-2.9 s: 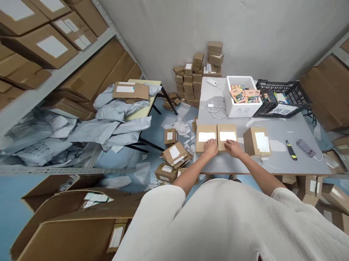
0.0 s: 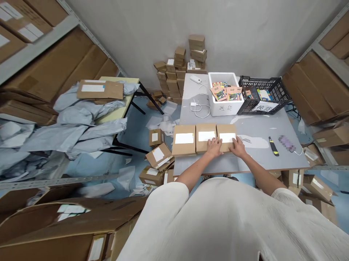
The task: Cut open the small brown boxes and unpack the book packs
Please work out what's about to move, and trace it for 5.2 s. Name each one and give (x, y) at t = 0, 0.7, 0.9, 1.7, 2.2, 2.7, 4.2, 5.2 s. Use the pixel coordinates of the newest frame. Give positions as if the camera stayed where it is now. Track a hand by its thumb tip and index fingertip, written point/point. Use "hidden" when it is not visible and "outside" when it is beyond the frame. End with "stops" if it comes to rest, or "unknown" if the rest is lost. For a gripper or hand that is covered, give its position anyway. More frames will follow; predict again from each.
small brown cardboard box with white labels: (226, 137) (227, 135) (228, 135) (242, 136) (251, 138) (250, 138) (255, 137) (254, 143)
left hand: (223, 154)/(223, 140) (229, 151)/(228, 137) (230, 151)/(231, 137) (239, 148)/(244, 142) (242, 144)/(246, 140) (241, 137)/(235, 130) (244, 136)/(237, 131) (243, 143)/(236, 141)
right hand: (230, 147)/(232, 139) (235, 135)/(233, 129) (236, 131)/(234, 125) (247, 131)/(247, 126) (261, 143)/(262, 143) (260, 136)/(258, 132) (264, 136)/(263, 134) (263, 143)/(263, 143)

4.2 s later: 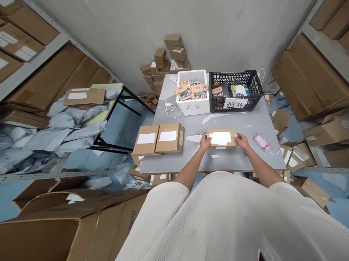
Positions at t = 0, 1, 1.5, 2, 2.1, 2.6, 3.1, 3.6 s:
small brown cardboard box with white labels: (222, 138) (223, 145) (223, 144) (223, 141) (223, 142) (224, 142) (227, 134) (218, 133)
left hand: (212, 138)/(206, 132) (212, 144)/(207, 142) (214, 144)/(208, 137) (212, 141)/(207, 139) (212, 143)/(207, 140) (212, 143)/(209, 142) (217, 139)/(215, 134) (212, 135)/(213, 132)
right hand: (234, 137)/(235, 135) (234, 145)/(236, 144) (234, 145)/(236, 139) (235, 140)/(238, 137) (235, 142)/(238, 140) (234, 142)/(235, 142) (239, 133)/(238, 131) (225, 137)/(228, 130)

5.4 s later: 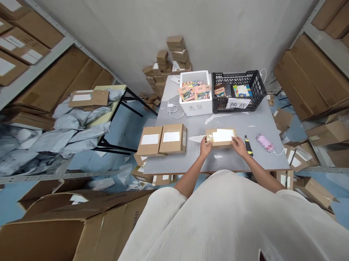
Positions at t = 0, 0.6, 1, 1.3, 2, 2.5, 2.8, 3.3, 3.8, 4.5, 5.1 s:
black and yellow utility knife: (248, 146) (248, 146) (256, 139) (257, 138) (254, 135) (199, 142) (193, 143) (193, 143) (195, 143) (213, 140) (246, 138)
left hand: (211, 142)/(208, 135) (212, 145)/(216, 141) (215, 146)/(217, 140) (216, 146)/(217, 139) (216, 149)/(218, 140) (217, 152)/(220, 140) (218, 151)/(221, 140) (217, 151)/(220, 140) (217, 151)/(220, 141) (217, 150)/(219, 141) (218, 148)/(219, 140)
right hand: (232, 142)/(231, 138) (242, 144)/(240, 143) (245, 148)/(246, 146) (243, 149)/(244, 145) (248, 133)/(247, 135) (221, 137)/(221, 136) (221, 137)/(221, 137) (220, 136)/(220, 135) (223, 136)/(223, 135) (232, 136)/(232, 136) (251, 137)/(248, 137)

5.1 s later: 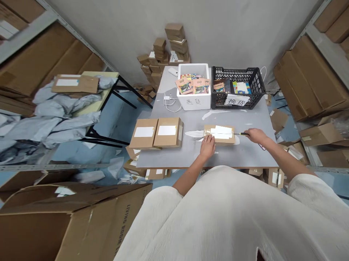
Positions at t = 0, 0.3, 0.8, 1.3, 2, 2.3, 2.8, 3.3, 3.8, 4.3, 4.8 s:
black and yellow utility knife: (244, 134) (245, 135) (246, 135) (242, 135) (245, 144) (247, 142) (242, 140) (241, 140) (245, 135) (225, 128) (228, 136)
left hand: (214, 145)/(215, 136) (216, 141)/(216, 136) (222, 143)/(224, 136) (222, 145)/(224, 136) (222, 143)/(224, 135) (224, 142)/(225, 132) (223, 135)/(225, 126) (224, 133)/(224, 127) (224, 134)/(223, 127) (215, 144)/(218, 139) (217, 136)/(218, 132)
right hand: (247, 135)/(245, 135) (246, 137)/(244, 137) (248, 136)/(245, 135) (244, 136)/(241, 135) (241, 144)/(244, 147) (245, 141)/(246, 145) (242, 142)/(239, 138) (241, 141)/(238, 137) (246, 138)/(245, 135) (227, 130)/(225, 129) (230, 139)/(229, 138)

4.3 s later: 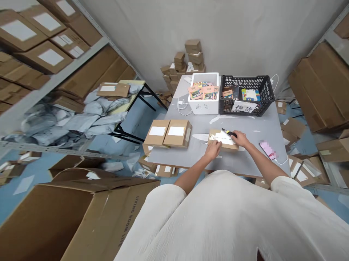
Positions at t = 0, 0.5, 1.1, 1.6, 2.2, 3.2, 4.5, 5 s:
black and yellow utility knife: (230, 133) (232, 142) (244, 139) (240, 148) (241, 143) (246, 150) (245, 144) (239, 143)
left hand: (219, 149)/(222, 144) (222, 141)/(223, 136) (228, 150)/(233, 137) (225, 151)/(229, 143) (225, 151)/(228, 143) (225, 151)/(229, 141) (225, 142)/(229, 135) (221, 146)/(220, 136)
right hand: (231, 136)/(230, 134) (233, 145)/(233, 143) (243, 141)/(244, 142) (238, 144)/(237, 148) (244, 144)/(242, 144) (243, 150)/(246, 153) (246, 147)/(244, 142) (239, 146)/(238, 142)

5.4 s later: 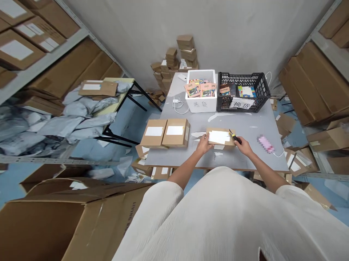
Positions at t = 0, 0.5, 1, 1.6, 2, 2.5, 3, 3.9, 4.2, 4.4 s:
small brown cardboard box with white labels: (220, 138) (228, 140) (226, 134) (231, 143) (229, 137) stops
black and yellow utility knife: (236, 137) (248, 136) (241, 140) (249, 132) (243, 131) (229, 135) (228, 134) (242, 136) (253, 136) (256, 136)
left hand: (213, 145)/(210, 133) (218, 137)/(214, 130) (219, 143)/(214, 133) (218, 135)/(215, 132) (219, 140)/(218, 135) (218, 145)/(223, 140) stops
right hand: (235, 140)/(235, 138) (245, 138)/(246, 137) (239, 139)/(240, 140) (247, 134)/(248, 134) (241, 133)/(240, 130) (229, 137)/(227, 137) (228, 136)/(227, 137) (242, 137)/(244, 140) (251, 138)/(253, 139) (255, 137)/(257, 139)

